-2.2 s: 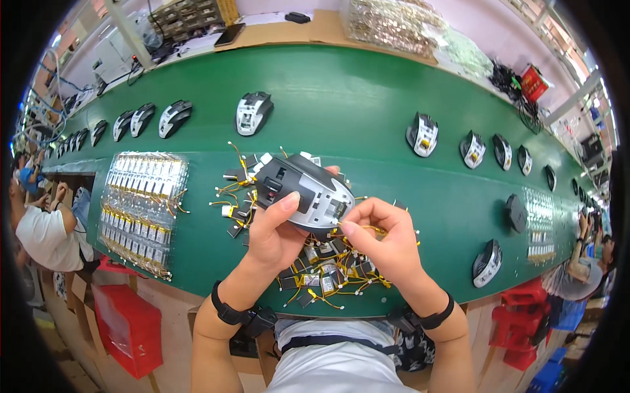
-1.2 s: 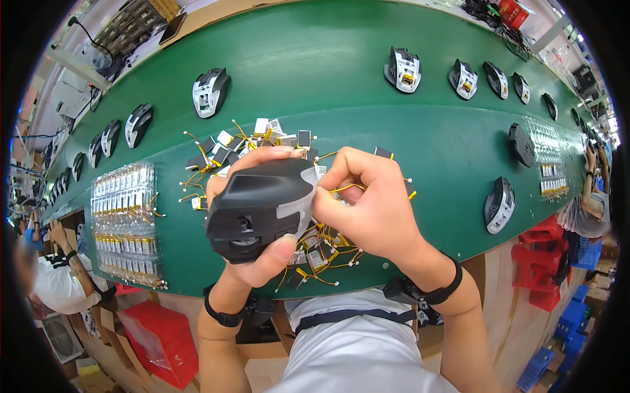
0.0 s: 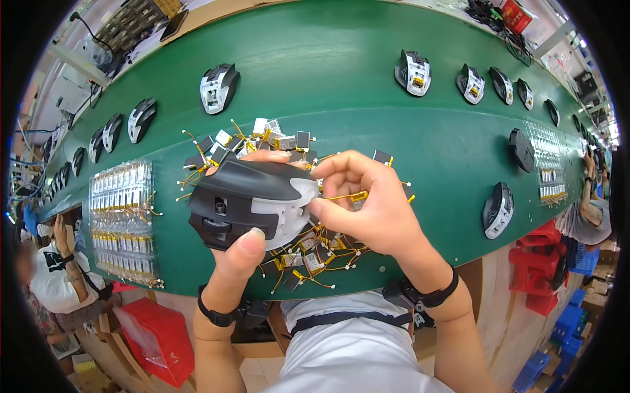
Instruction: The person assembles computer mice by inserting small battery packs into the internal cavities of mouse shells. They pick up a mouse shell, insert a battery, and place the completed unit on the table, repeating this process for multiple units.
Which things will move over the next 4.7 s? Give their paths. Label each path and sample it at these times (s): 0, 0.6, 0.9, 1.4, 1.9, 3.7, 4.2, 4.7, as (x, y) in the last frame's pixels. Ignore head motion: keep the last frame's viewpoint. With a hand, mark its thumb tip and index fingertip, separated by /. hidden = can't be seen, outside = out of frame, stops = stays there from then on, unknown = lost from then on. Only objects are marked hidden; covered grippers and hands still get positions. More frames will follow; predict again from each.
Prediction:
black and silver mouse shell: (254, 204) (245, 187) (259, 171) (257, 181) (261, 184) (247, 182) (251, 177) (301, 109)
small silver battery pack with wires: (357, 199) (340, 198) (366, 150) (288, 201) (283, 212) (283, 194) (270, 188) (327, 128)
left hand: (264, 235)/(266, 156) (236, 205)/(257, 145) (234, 165)/(262, 139) (235, 162)/(267, 151) (239, 159)/(272, 151) (223, 182)/(239, 158) (224, 161)/(251, 149) (283, 82)/(292, 89)
right hand: (311, 204)/(321, 193) (303, 203)/(307, 190) (350, 169)/(346, 141) (305, 203)/(291, 174) (301, 225)/(289, 201) (313, 199)/(298, 191) (321, 199)/(299, 189) (347, 171)/(339, 145)

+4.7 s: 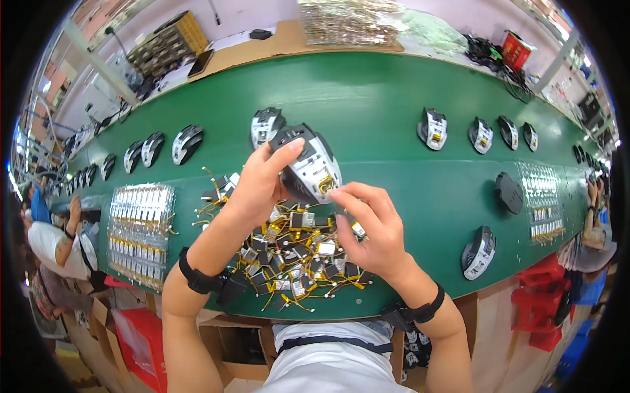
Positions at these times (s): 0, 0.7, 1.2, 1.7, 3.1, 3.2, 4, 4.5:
black and silver mouse shell: (307, 165) (327, 158) (340, 140) stops
black and silver mouse shell: (267, 127) (267, 127) (273, 119) (280, 111) (268, 181) (266, 180) (255, 209) (256, 205)
small silver battery pack with wires: (324, 183) (338, 172) (346, 148) stops
left hand: (296, 140)/(305, 145) (317, 132)/(321, 141) (312, 112)/(288, 102) (297, 123)/(266, 107) (254, 195)/(266, 171) (256, 195)/(266, 170) (284, 235)/(272, 175) (284, 233)/(272, 163)
right hand: (343, 217)/(336, 196) (357, 206)/(352, 193) (348, 204)/(348, 197) (326, 194)/(330, 190) (338, 188)/(340, 187) (336, 190)/(337, 189) (299, 206)/(314, 208) (301, 203)/(311, 205)

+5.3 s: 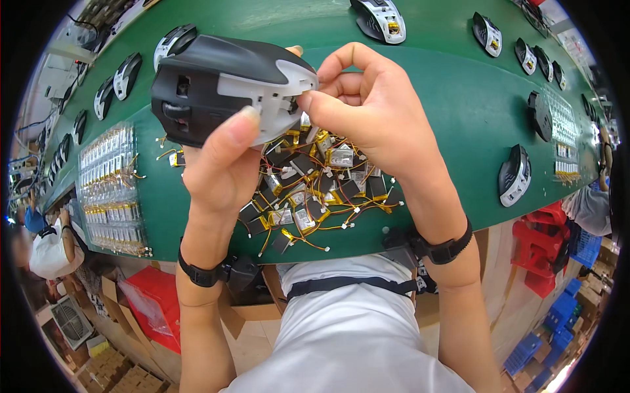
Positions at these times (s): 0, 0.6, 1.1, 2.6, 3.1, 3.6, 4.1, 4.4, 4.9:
black and silver mouse shell: (234, 91) (201, 95) (125, 90) (150, 106) (174, 117) (148, 122) (138, 121) (104, 123) (109, 135)
small silver battery pack with wires: hidden hidden (278, 106) (221, 114) (229, 140) (175, 138) (180, 133) (156, 124) (156, 133)
left hand: (242, 121)/(253, 45) (252, 124)/(246, 69) (193, 66)/(216, 52) (240, 66)/(263, 66) (274, 87)/(282, 73) (245, 68)/(269, 68) (248, 70)/(258, 64) (229, 76)/(232, 67) (224, 69)/(248, 63)
right hand: (302, 105)/(319, 86) (299, 106)/(321, 99) (308, 112)/(296, 84) (308, 125)/(282, 107) (312, 138)/(335, 118) (312, 136)/(311, 118) (322, 119)/(318, 105) (292, 110)/(298, 104) (323, 106)/(298, 100)

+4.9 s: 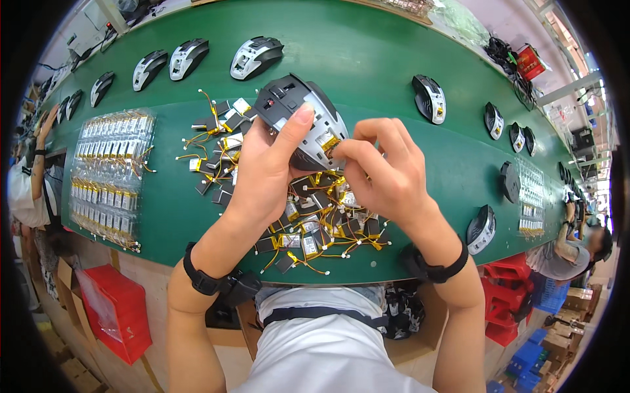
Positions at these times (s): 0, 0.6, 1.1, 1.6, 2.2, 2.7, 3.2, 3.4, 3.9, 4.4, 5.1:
black and silver mouse shell: (303, 123) (325, 99) (372, 64) (378, 69) stops
black and silver mouse shell: (256, 58) (256, 58) (256, 58) (276, 49) (263, 34) (222, 106) (221, 124) (228, 126) (244, 139) (252, 148) (252, 151)
small silver battery pack with wires: (329, 141) (354, 121) (379, 70) (383, 77) stops
small silver battery pack with wires: hidden hidden hidden hidden hidden hidden hidden hidden (334, 183) (320, 195) (312, 207)
left hand: (299, 105)/(306, 104) (309, 89)/(318, 89) (357, 61)/(339, 63) (292, 53)/(254, 44) (258, 4)/(252, 26) (190, 87)/(210, 78) (188, 102)/(228, 87) (196, 104)/(237, 90) (216, 113)/(256, 91) (224, 114)/(269, 97) (227, 116)/(273, 104)
right hand: (355, 157)/(344, 148) (367, 152)/(362, 143) (335, 147)/(340, 135) (322, 142)/(334, 139) (291, 141)/(300, 131) (276, 143)/(283, 140) (277, 147)/(278, 144) (290, 149)/(286, 149) (297, 182)/(302, 174) (299, 186)/(297, 179) (297, 185)/(292, 184)

